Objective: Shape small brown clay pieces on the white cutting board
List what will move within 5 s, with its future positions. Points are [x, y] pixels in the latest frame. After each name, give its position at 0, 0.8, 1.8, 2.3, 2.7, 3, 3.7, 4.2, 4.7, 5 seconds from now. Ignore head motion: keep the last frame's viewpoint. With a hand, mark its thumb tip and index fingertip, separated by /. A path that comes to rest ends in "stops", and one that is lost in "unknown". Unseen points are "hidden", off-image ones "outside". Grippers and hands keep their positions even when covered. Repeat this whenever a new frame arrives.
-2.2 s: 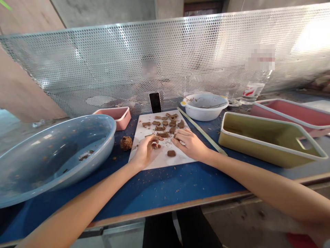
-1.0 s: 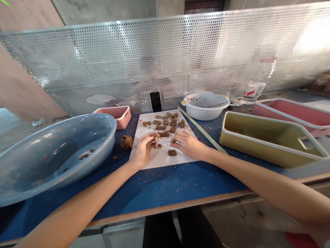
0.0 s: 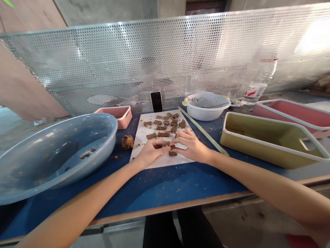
small brown clay lump: [172, 146] [172, 144] [172, 144] [172, 144] [177, 137] [177, 138] hidden hidden hidden [178, 136]
left hand: [172, 148]/[171, 148] [172, 145]/[168, 151] [171, 146]/[166, 151] [170, 145]/[168, 150] [157, 131]/[156, 140] [158, 132]/[157, 143] [166, 146]/[164, 151] [160, 146]/[168, 146] [169, 149]/[170, 146] [171, 157]/[170, 153]
right hand: [171, 149]/[171, 146] [172, 146]/[170, 144] [171, 145]/[170, 144] [173, 146]/[173, 145] [174, 143]/[183, 150] [172, 141]/[173, 141] [173, 140]/[176, 145] [172, 144]/[176, 147] [175, 146]/[176, 147] [181, 149]/[178, 150]

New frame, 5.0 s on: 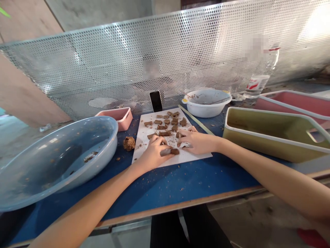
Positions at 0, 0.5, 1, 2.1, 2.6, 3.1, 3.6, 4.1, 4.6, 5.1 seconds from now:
left hand: [174, 156]/[172, 152] [166, 147]/[171, 146] [163, 144]/[168, 143] [164, 144]/[169, 144] stops
right hand: [183, 147]/[180, 149] [181, 150]/[177, 151] [188, 154]/[183, 157] [180, 156]/[177, 154] [181, 155]/[179, 152] [180, 158]/[174, 154] [179, 158]/[182, 159] [177, 156]/[180, 156] [178, 159]/[182, 157] [178, 158]/[183, 158]

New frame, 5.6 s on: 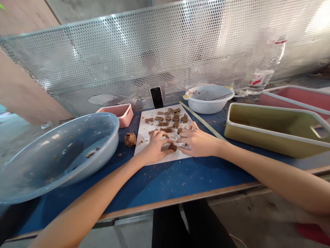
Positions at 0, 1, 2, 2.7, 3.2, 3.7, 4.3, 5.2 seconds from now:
right hand: [178, 147]/[182, 147] [176, 151]/[183, 152] [178, 153]/[183, 154] [178, 152]/[183, 153] [178, 155]/[182, 152] [181, 152]/[183, 153] [181, 153]/[185, 154] [179, 152]/[183, 151]

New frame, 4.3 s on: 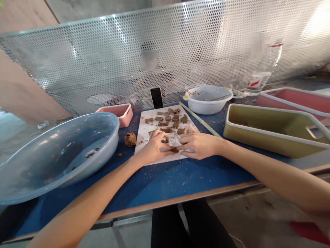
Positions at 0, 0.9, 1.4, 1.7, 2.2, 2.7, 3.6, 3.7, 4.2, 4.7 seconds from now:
left hand: [175, 153]/[173, 152] [174, 151]/[173, 150] [174, 152]/[171, 150] [163, 138]/[167, 138] [162, 138]/[166, 139] stops
right hand: [181, 153]/[185, 154] [179, 152]/[183, 151] [176, 151]/[179, 149] [174, 152]/[175, 150] [172, 151]/[176, 149] [178, 151]/[170, 149] [176, 153]/[178, 148] [175, 152]/[178, 148] [178, 151]/[179, 147] [184, 143]/[184, 143]

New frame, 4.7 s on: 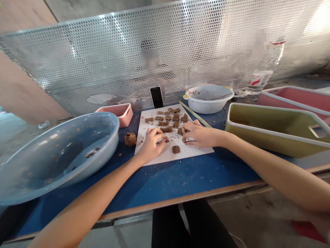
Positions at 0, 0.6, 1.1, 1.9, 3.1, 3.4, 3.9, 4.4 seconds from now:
small brown clay lump: [180, 131] [180, 130] [182, 136] [181, 140] [181, 142] [181, 142] hidden hidden
left hand: [163, 139]/[167, 140] [164, 140]/[167, 140] [164, 139]/[167, 141] [176, 154]/[175, 148] stops
right hand: [185, 142]/[185, 143] [180, 137]/[180, 140] [179, 140]/[177, 139] [179, 143]/[176, 144] [178, 145]/[177, 145] [178, 146]/[177, 146] [180, 145]/[177, 145] [180, 143]/[178, 146]

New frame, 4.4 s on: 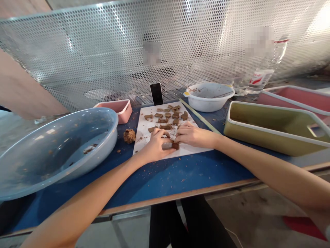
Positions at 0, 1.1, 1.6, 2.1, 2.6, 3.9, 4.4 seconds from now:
left hand: [176, 150]/[174, 146] [176, 151]/[175, 145] [175, 150]/[174, 146] [172, 145]/[170, 140] [172, 147]/[171, 145] [170, 143]/[174, 142] [170, 144]/[173, 143]
right hand: [180, 140]/[177, 143] [179, 140]/[177, 142] [179, 142]/[177, 142] [179, 143]/[177, 141] [179, 143]/[178, 143] [180, 147]/[177, 149] [180, 148]/[176, 149]

